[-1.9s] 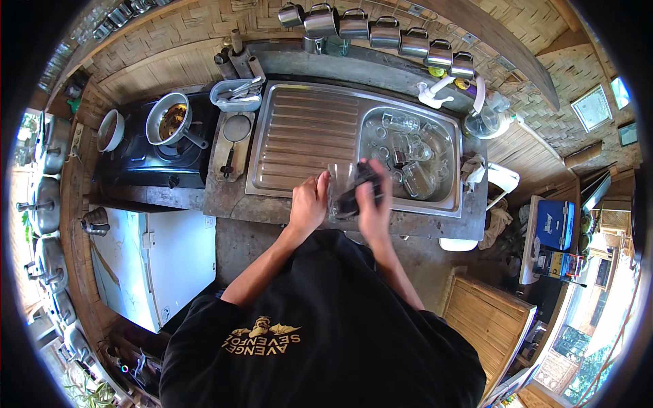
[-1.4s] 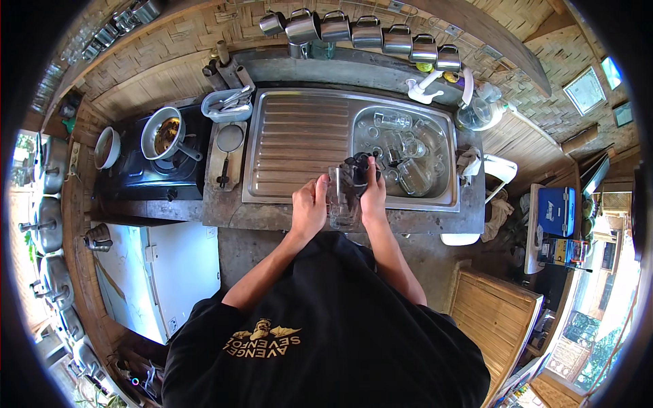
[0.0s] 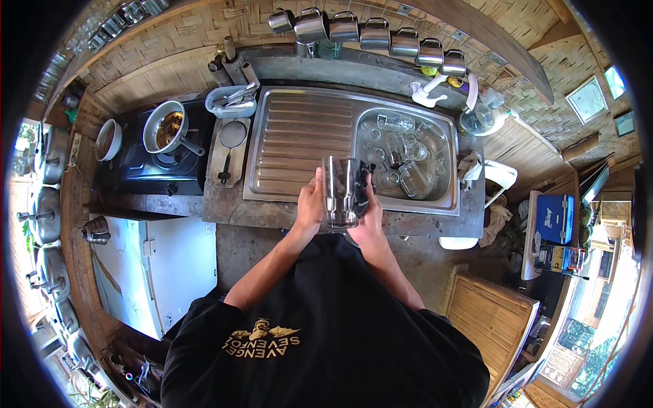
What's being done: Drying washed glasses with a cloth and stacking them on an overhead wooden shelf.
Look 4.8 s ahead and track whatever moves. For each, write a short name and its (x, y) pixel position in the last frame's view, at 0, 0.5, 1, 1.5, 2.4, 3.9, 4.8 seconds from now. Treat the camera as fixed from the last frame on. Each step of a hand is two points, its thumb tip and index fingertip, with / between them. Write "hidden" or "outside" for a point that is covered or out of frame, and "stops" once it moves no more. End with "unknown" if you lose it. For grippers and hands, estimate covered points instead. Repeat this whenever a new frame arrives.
clear glass mug: (341, 191) (345, 192) (332, 182) (352, 192) (345, 211) (341, 216) (334, 194)
dark checked cloth: (359, 189) (358, 180) (343, 205) (347, 219) (362, 186) (355, 171) (356, 163)
left hand: (315, 170)/(335, 184) (321, 174)/(337, 197) (299, 168)/(307, 175) (333, 186)/(325, 190) (337, 183)/(328, 194) (338, 190)/(326, 198) (316, 171)/(333, 189)
right hand: (370, 182)/(348, 174) (373, 172)/(349, 164) (360, 185)/(344, 183) (342, 214)/(340, 199) (357, 175)/(370, 159) (339, 168)/(354, 173) (370, 150)/(343, 152)

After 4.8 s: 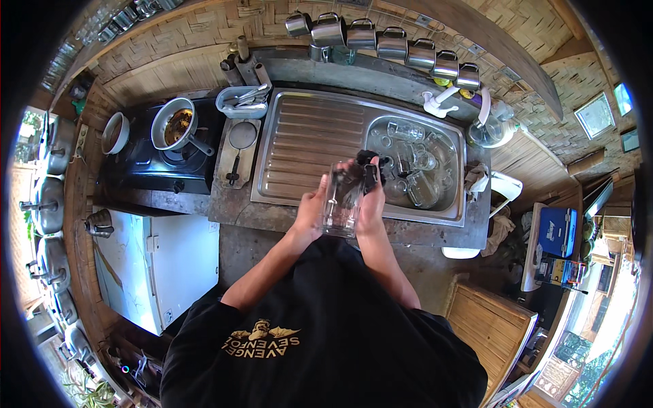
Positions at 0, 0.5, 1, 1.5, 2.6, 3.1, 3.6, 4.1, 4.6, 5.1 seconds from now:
clear glass mug: (343, 201) (321, 187) (300, 195) (257, 188) (253, 112) hidden hidden hidden hidden hidden
dark checked cloth: (366, 171) (328, 205) (305, 219) (301, 187) (282, 191) stops
left hand: (326, 177)/(342, 195) (289, 172)/(292, 179) (269, 188)/(269, 191) (228, 184)/(243, 189) (224, 126)/(260, 114) outside unknown
right hand: (381, 159)/(353, 159) (340, 185)/(324, 182) (307, 198)/(300, 197) (291, 176)/(304, 175) (234, 146)/(275, 97) unknown

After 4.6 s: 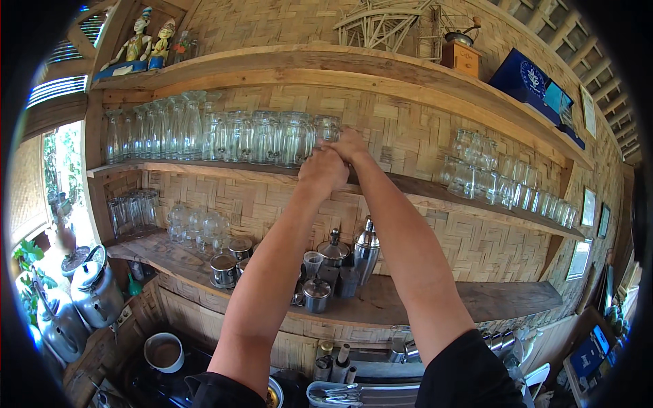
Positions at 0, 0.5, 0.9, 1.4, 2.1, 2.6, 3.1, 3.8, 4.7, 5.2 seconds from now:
left hand: (341, 164)/(324, 154) (336, 167)/(323, 145) (340, 169)/(329, 158) (341, 171)/(332, 163) outside/(370, 407) outside outside outside stops
right hand: (314, 144)/(336, 134) (321, 145)/(337, 133) (324, 152)/(344, 130) (329, 148)/(347, 134) (378, 403)/(377, 396) outside outside outside stops

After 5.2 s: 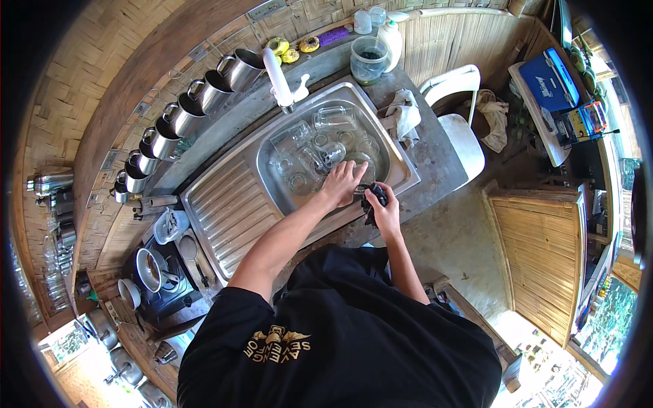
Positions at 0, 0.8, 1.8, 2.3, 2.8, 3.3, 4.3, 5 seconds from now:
dark checked cloth: (373, 202) (379, 200) (359, 198) (304, 244) (281, 258) (273, 263) stops
clear glass mug: (354, 175) (353, 180) (315, 220) (283, 253) (272, 261) (267, 266) (262, 268) (266, 271)
left hand: (351, 187)/(364, 161) (353, 193)/(357, 161) (308, 206)/(323, 200) (277, 230)/(300, 231) (261, 226)/(284, 237) (261, 236)/(268, 238) (248, 240)/(257, 240) (255, 240)/(265, 241)
right hand: (365, 192)/(371, 186) (376, 186)/(379, 182) (362, 179)/(365, 173) (309, 266)/(309, 243) (290, 284)/(289, 253) (289, 289)/(274, 262) (281, 290)/(271, 267) (295, 266)/(282, 257)

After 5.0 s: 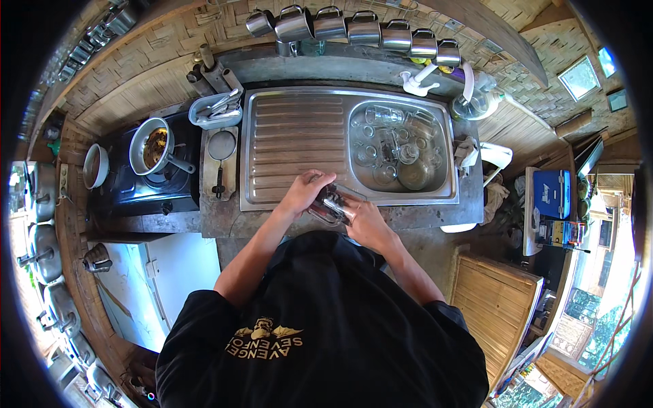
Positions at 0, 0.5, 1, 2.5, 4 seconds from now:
dark checked cloth: (330, 202) (339, 202) (333, 208) (326, 187) (289, 193)
clear glass mug: (333, 206) (332, 201) (337, 206) (310, 215) (289, 189)
left hand: (332, 172)/(330, 180) (329, 188)/(324, 172) (333, 183)/(332, 192) (290, 188)/(295, 201) (269, 184)/(278, 194)
right hand: (345, 218)/(337, 204) (338, 226)/(332, 214) (345, 225)/(338, 210) (317, 180)/(319, 185) (295, 208)/(280, 180)

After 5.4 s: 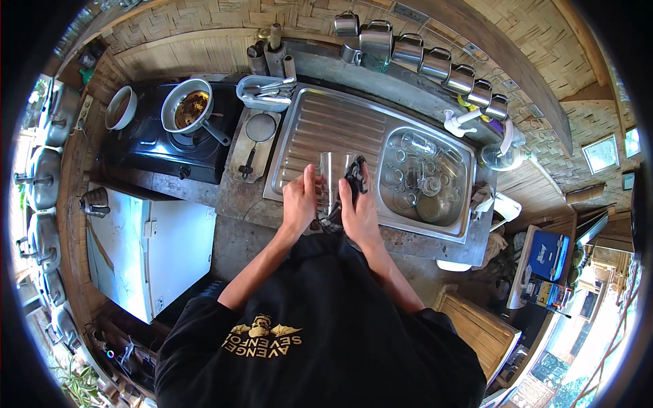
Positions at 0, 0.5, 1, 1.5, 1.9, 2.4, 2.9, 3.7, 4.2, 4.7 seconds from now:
dark checked cloth: (352, 189) (338, 215) (349, 215) (364, 194) (353, 194) (359, 197) (373, 204) (362, 227) (347, 225) (351, 215)
clear glass mug: (335, 186) (333, 185) (340, 183) (353, 199) (346, 209) (341, 214) (339, 213) (348, 192) (353, 182) (361, 181)
left hand: (311, 166)/(319, 183) (310, 169)/(326, 192) (331, 185)/(340, 195) (330, 172)/(328, 193) (341, 185)/(331, 191) (334, 179)/(325, 189) (342, 183)/(355, 205) (320, 168)/(331, 189) (327, 175)/(325, 175) (340, 181)/(337, 179)
right hand: (342, 182)/(360, 164) (355, 174)/(341, 174) (368, 172)/(345, 165) (388, 164)/(363, 153) (348, 166)/(362, 170) (348, 172)/(361, 184) (370, 176)/(369, 193) (378, 177)/(350, 179) (363, 187)/(345, 188) (366, 184)/(356, 182)

